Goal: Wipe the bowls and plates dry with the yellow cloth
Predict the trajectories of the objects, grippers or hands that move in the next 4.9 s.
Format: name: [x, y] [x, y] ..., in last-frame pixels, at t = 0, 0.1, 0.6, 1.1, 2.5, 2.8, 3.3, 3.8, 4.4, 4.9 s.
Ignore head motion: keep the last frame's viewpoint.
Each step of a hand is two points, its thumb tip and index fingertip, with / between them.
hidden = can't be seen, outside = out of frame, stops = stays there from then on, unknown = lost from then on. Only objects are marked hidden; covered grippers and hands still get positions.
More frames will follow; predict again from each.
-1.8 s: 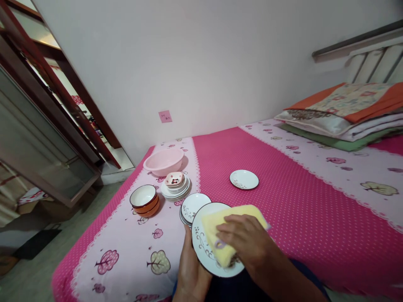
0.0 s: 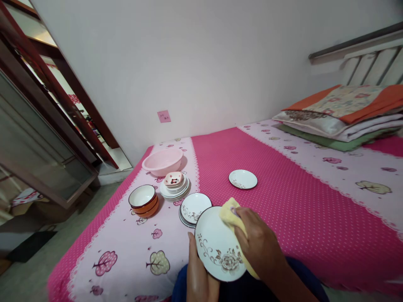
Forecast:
yellow cloth: [236, 225] [228, 218] [212, 237] [255, 254] [277, 274] [284, 267] [303, 274] [254, 235] [240, 287] [246, 285]
white floral plate with dark rim: [222, 243] [222, 245] [222, 243] [214, 243] [210, 278] [201, 264] [210, 269] [233, 271] [211, 229] [219, 230]
left hand: [193, 233]/[210, 222] [194, 233]/[210, 222] [200, 232]/[206, 227] [186, 229]/[203, 221] [172, 262]/[194, 250] [165, 255]/[187, 242] [175, 254]/[194, 244] [196, 244]/[219, 237] [197, 230]/[198, 222] [204, 234]/[199, 223]
right hand: [240, 222]/[232, 214] [233, 224]/[223, 213] [218, 252]/[200, 245] [263, 247]/[251, 237] [280, 262]/[267, 248] [290, 257]/[278, 241] [308, 264]/[294, 248] [252, 219]/[243, 217] [240, 233]/[230, 230] [233, 235]/[230, 225]

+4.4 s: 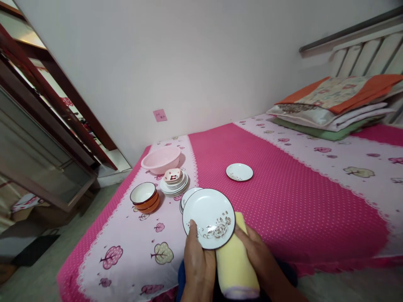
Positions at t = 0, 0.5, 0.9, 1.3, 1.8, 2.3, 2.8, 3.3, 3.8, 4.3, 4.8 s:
yellow cloth: [236, 264] [242, 263] [239, 223] [230, 228] [212, 240] [215, 203] [225, 217] [215, 270] [233, 235] [221, 232] [241, 243]
white floral plate with dark rim: [209, 218] [216, 217] [210, 222] [204, 223] [215, 223] [213, 239] [203, 225] [198, 225] [208, 232] [215, 238] [214, 241]
left hand: [196, 219]/[197, 213] [202, 221]/[198, 213] [211, 218]/[204, 205] [201, 228]/[194, 213] [191, 244]/[194, 226] [206, 255]/[203, 226] [192, 233]/[188, 211] [182, 228]/[191, 211] [189, 233]/[200, 217] [191, 234]/[208, 223] [189, 236]/[211, 228]
right hand: [234, 218]/[226, 217] [229, 220]/[226, 213] [231, 231]/[223, 220] [240, 241]/[222, 230] [202, 271]/[190, 255] [223, 214]/[205, 196] [234, 231]/[221, 212] [222, 268]/[211, 260] [239, 231]/[230, 217] [226, 239]/[214, 222] [239, 273]/[223, 277]

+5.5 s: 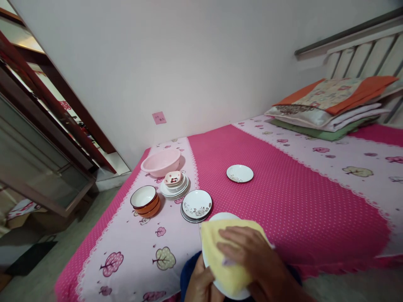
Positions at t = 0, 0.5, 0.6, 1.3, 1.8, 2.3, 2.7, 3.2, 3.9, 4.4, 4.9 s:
yellow cloth: [230, 250] [220, 234] [221, 227] [236, 268] [231, 219] [222, 254] [238, 264] [271, 248] [271, 280] [246, 268] [240, 269]
white floral plate with dark rim: [228, 255] [225, 266] [225, 262] [212, 239] [228, 254] [230, 245] [220, 246] [221, 252] [229, 253] [219, 242] [221, 251]
left hand: [217, 262]/[215, 235] [220, 273]/[220, 244] [220, 272]/[220, 244] [186, 236]/[206, 224] [200, 240]/[217, 226] [192, 243]/[211, 229] [194, 238]/[217, 233] [189, 239]/[209, 232] [195, 239]/[215, 230] [207, 238]/[222, 228] [193, 240]/[227, 240]
right hand: [237, 270]/[220, 249] [221, 243]/[202, 224] [223, 234]/[206, 215] outside/[225, 270] [231, 226]/[214, 209] [213, 284]/[197, 268] outside [283, 262]/[266, 260] [253, 244]/[241, 237] [246, 277]/[235, 276] [221, 299]/[216, 297]

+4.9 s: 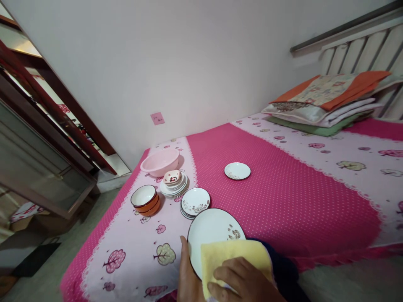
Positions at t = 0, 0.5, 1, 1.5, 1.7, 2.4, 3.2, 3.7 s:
yellow cloth: [234, 260] [232, 224] [226, 275] [248, 244] [242, 244] [223, 262] [259, 223] [258, 276]
white floral plate with dark rim: [217, 244] [225, 260] [213, 245] [219, 249] [222, 249] [228, 251] [216, 257] [210, 253]
left hand: [190, 235]/[222, 234] [195, 243]/[213, 236] [187, 240]/[211, 230] [190, 240]/[209, 227] [195, 242]/[212, 230] [198, 241]/[217, 243] [197, 245]/[207, 237] [184, 242]/[199, 232]
right hand: [215, 288]/[212, 286] [223, 244]/[208, 237] [238, 286]/[220, 279] [250, 223]/[246, 216] [240, 226]/[234, 216] [235, 281]/[208, 270] [255, 246]/[244, 250] [251, 247]/[246, 256]

